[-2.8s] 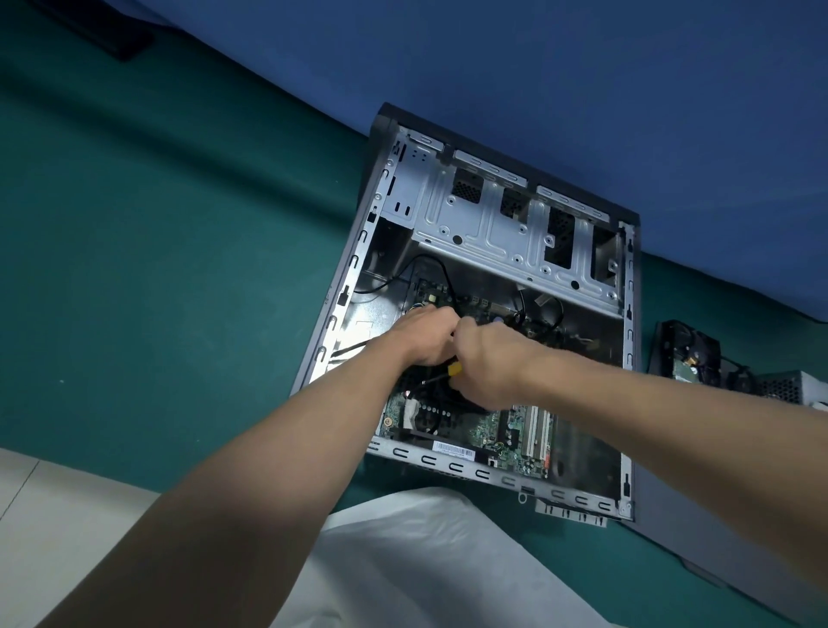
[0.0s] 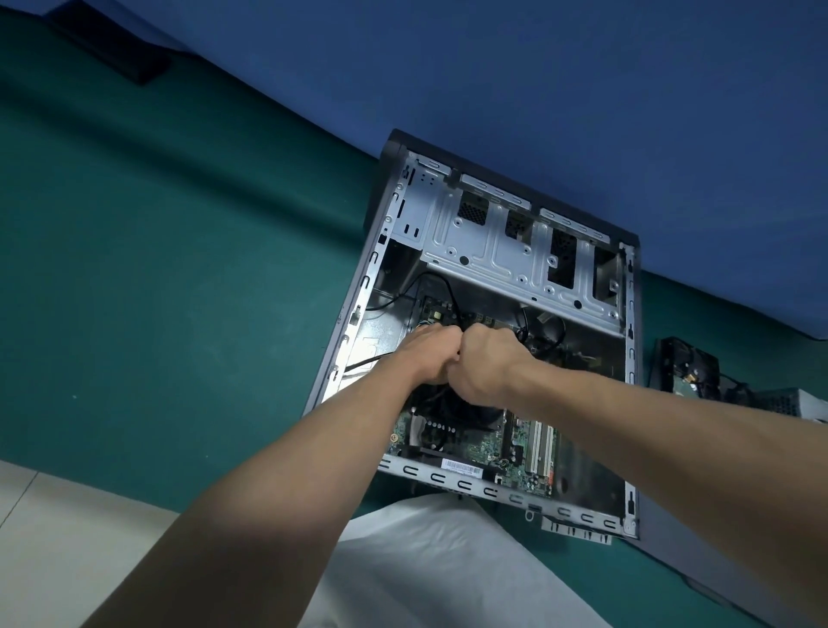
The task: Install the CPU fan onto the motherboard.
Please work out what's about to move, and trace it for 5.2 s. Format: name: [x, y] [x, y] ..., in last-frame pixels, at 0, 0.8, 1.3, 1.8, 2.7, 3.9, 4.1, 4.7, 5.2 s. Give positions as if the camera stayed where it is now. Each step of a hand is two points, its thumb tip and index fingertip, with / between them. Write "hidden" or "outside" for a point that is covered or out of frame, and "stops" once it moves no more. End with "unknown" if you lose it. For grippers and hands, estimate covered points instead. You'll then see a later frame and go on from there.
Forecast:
yellow-handled screwdriver: hidden [700, 378] [688, 427] [662, 425] [650, 410] [650, 410] [650, 410] hidden hidden
green RAM stick: hidden [631, 435] [631, 435] [631, 435] [628, 427] [658, 411] [634, 404] [487, 351] [513, 356]
black cable with orange connector: [366, 361] [366, 361] [366, 361] [366, 361] [366, 361] [366, 361] [366, 361] [383, 374] [398, 385]
left hand: [458, 346]/[451, 347] [501, 377]/[473, 349] [510, 394]/[480, 342] [505, 400]/[485, 348] [508, 397]/[488, 346] [499, 366]/[486, 335] [459, 354]/[472, 316] [461, 333]/[467, 330] [458, 331]/[474, 325]
right hand: [448, 357]/[451, 360] [622, 380]/[618, 377] [621, 428]/[622, 425] [603, 416]/[604, 420] [621, 467]/[632, 456] [666, 422]/[662, 422] [625, 401]/[627, 402] [524, 364]/[509, 356] [549, 369]/[530, 346]

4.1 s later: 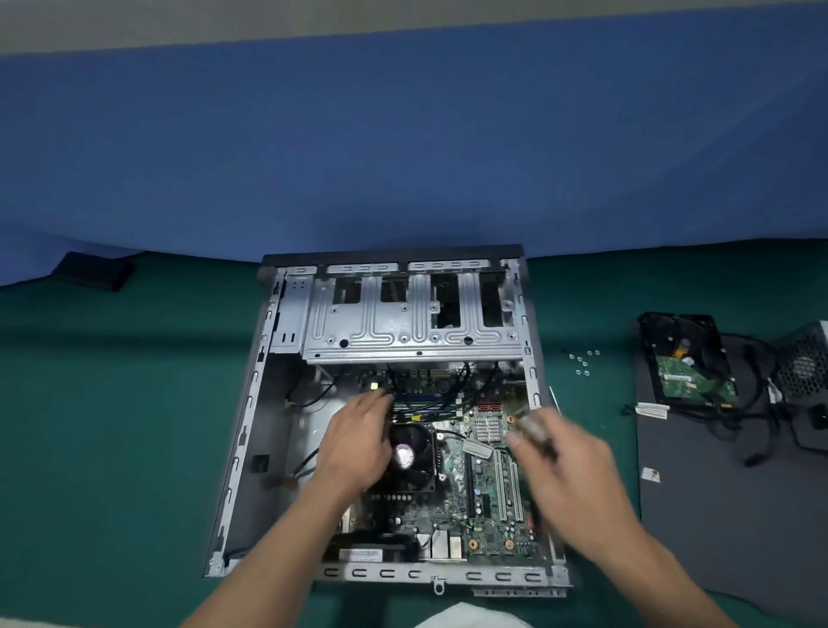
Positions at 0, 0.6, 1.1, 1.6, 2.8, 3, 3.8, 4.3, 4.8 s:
green RAM stick: [534, 431] [429, 405] [443, 406] [436, 409] [418, 413] [417, 412] [400, 396] [383, 397] [385, 398]
black cable with orange connector: [308, 460] [326, 464] [341, 467] hidden [455, 531] [458, 519] stops
black cable with yellow connector: [449, 434] [449, 434] [449, 434] [459, 404] hidden hidden hidden hidden hidden
left hand: [378, 425]/[388, 382] [381, 402]/[392, 395] [388, 398]/[408, 384] [338, 383]/[343, 399] [350, 376]/[347, 411] [342, 369]/[348, 362] [356, 396]/[357, 395] stops
right hand: [506, 437]/[510, 437] [458, 409]/[445, 405] [467, 412]/[451, 391] [472, 404]/[475, 408] [457, 414]/[453, 412] [461, 412]/[450, 407] [437, 378]/[461, 412] [405, 391]/[398, 402] [407, 389]/[392, 390]

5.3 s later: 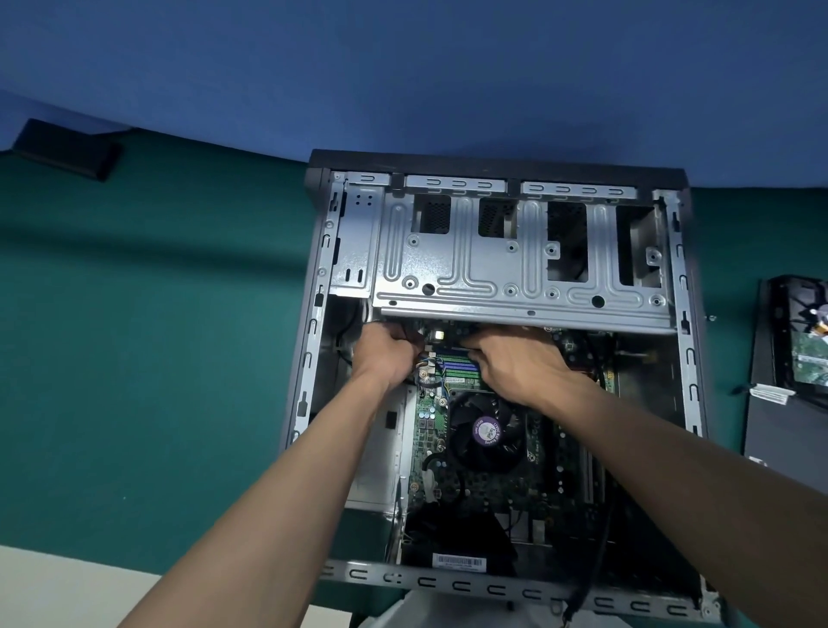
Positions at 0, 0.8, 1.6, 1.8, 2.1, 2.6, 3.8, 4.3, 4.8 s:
green RAM stick: [450, 350] [449, 351] [480, 358] [486, 360] [488, 360] [487, 361] [490, 361] [512, 378] [512, 378]
black cable with orange connector: [604, 541] [604, 541] [604, 541] [604, 541] [604, 541] [604, 541] [604, 541] [583, 553] outside
left hand: [413, 349]/[419, 346] [420, 335]/[414, 354] [419, 347]/[432, 351] [418, 345]/[429, 355] [416, 348]/[431, 355] [420, 349]/[431, 360] [444, 343]/[432, 360] [451, 345]/[437, 355] [593, 426]/[586, 469]
right hand: [482, 348]/[456, 336] [487, 351]/[461, 350] [537, 353]/[518, 357] [560, 355]/[535, 355] [561, 353]/[536, 354] [559, 357]/[534, 353] [551, 356]/[557, 380] [564, 368]/[563, 361] [564, 401]/[564, 394]

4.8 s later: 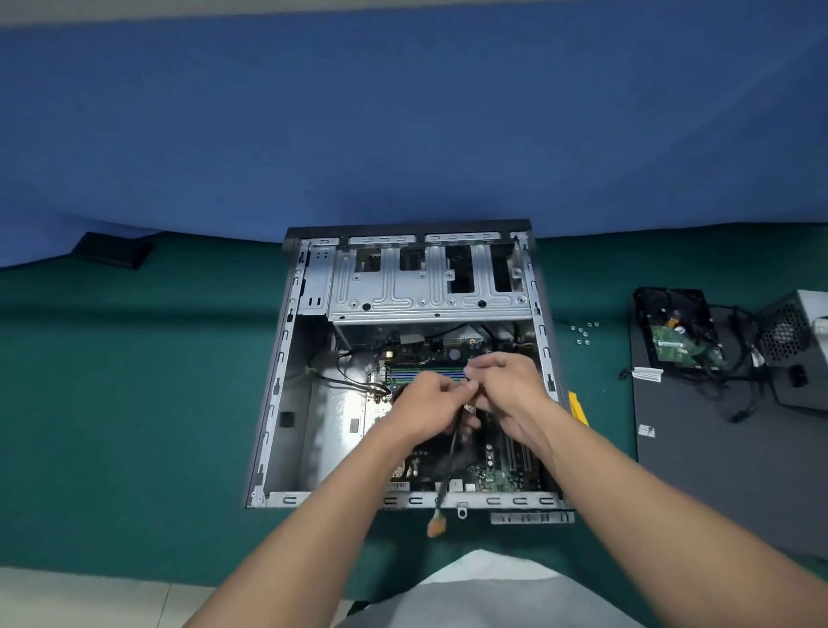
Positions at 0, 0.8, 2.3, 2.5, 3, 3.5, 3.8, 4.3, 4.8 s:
black cable with orange connector: [452, 453] [490, 399] [514, 407] [521, 405] [524, 396] [526, 403] [528, 405] [532, 381] [533, 379]
left hand: [477, 379]/[477, 410] [439, 315]/[459, 318] [516, 452]/[519, 449] [514, 447]/[514, 448] [521, 445]/[528, 443] [524, 452]/[525, 449] [523, 452]/[526, 455] [522, 439]/[533, 451] [546, 447]/[542, 450]
right hand: [468, 376]/[465, 368] [488, 422]/[486, 414] [544, 373]/[559, 362] stops

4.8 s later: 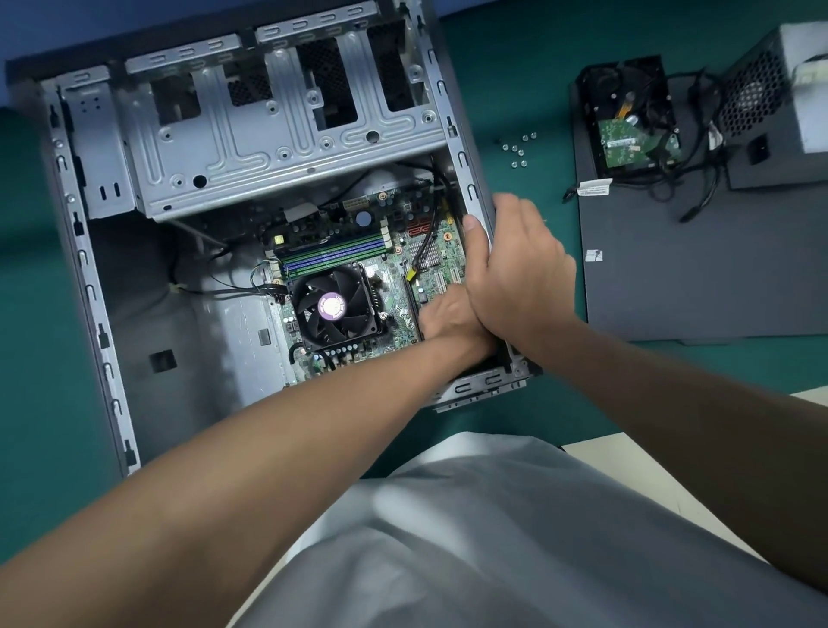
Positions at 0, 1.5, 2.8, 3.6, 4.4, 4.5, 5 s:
black cable with orange connector: [459, 233] [459, 232] [460, 252] stops
black cable with yellow connector: [423, 250] [423, 250] [427, 189] [436, 187] stops
left hand: [488, 305]/[484, 311] [464, 299]/[473, 316] [431, 205]/[418, 209] [443, 210]/[441, 190] [446, 204]/[443, 196] stops
right hand: [475, 215]/[495, 206] [473, 214]/[496, 206] [470, 214]/[491, 221] stops

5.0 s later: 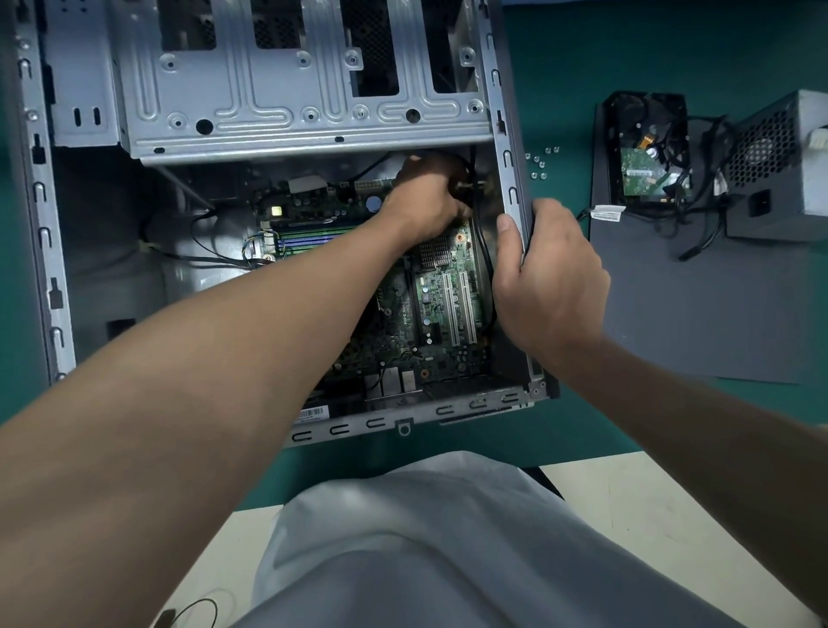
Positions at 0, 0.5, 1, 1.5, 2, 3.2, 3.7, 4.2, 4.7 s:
left hand: [466, 207]/[466, 197] [471, 207]/[463, 193] [471, 207]/[463, 204] [440, 207]/[447, 219] [449, 220]/[458, 221] [441, 211]/[453, 221] [337, 195]/[331, 211] [273, 216]/[262, 224] [309, 196]/[304, 190]
right hand: [510, 216]/[521, 230] [511, 215]/[522, 229] [510, 214]/[524, 228] [508, 212]/[523, 224] [506, 211]/[521, 229] [508, 213]/[523, 230] [507, 210]/[526, 235] [512, 209]/[527, 232] [422, 265]/[431, 212]

